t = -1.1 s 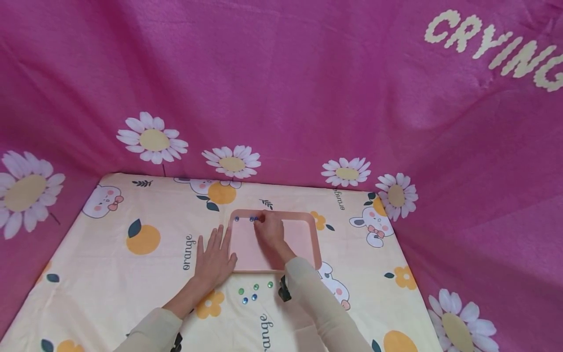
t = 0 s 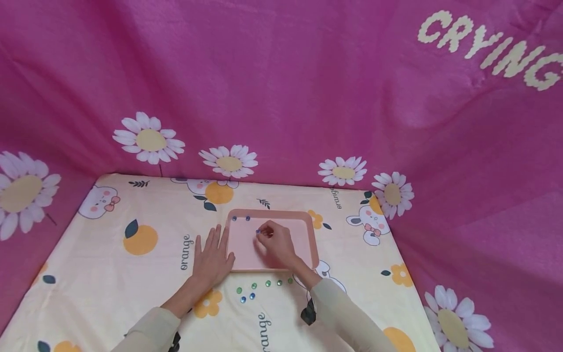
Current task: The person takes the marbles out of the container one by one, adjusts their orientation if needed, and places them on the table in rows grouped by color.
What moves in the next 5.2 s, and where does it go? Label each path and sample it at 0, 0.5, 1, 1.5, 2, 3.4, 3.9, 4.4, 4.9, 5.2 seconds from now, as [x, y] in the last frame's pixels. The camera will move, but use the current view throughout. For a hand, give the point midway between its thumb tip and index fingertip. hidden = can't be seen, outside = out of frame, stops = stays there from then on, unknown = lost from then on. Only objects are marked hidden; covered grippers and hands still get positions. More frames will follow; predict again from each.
blue glass marble: [258, 232] [265, 258] [266, 285] [266, 293] [266, 296] stops
right hand: [263, 230] [270, 256] [271, 282] [270, 290] [271, 292] [271, 279] [264, 239] [260, 220] [250, 219] [251, 217]

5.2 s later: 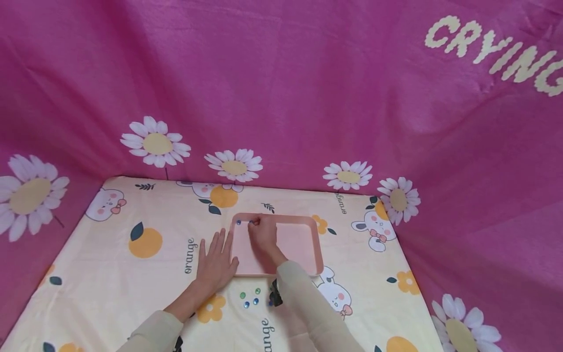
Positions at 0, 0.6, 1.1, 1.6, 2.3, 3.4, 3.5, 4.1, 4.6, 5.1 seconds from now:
blue glass marble: [252, 222] [255, 223] [265, 228] [278, 247] [283, 290] [280, 300] stops
right hand: [256, 221] [261, 222] [270, 225] [282, 244] [288, 286] [284, 296] [284, 296] [284, 295] [279, 273] [263, 245]

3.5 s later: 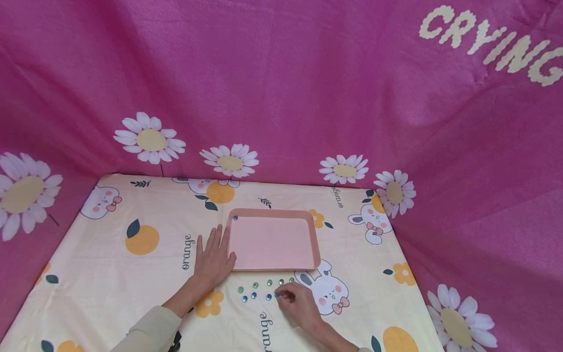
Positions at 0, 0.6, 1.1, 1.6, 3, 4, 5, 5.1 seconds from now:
blue glass marble: [236, 218] [236, 218] [236, 218] [236, 218] [236, 218] [236, 218] [260, 222] [264, 225]
right hand: [281, 290] [281, 290] [276, 268] [260, 240] [241, 216] [242, 215] [265, 222] [268, 224]

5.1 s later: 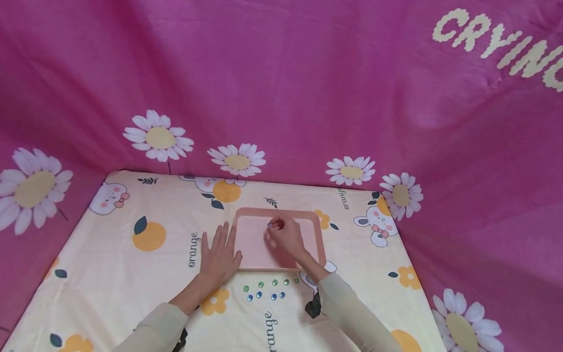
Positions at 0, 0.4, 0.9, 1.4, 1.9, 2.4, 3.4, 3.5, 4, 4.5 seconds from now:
blue glass marble: [270, 225] [284, 237] [297, 259] [299, 278] [297, 289] stops
right hand: [274, 224] [286, 235] [299, 257] [302, 276] [299, 285] [298, 287] [296, 285] [296, 285] [296, 285] [304, 274]

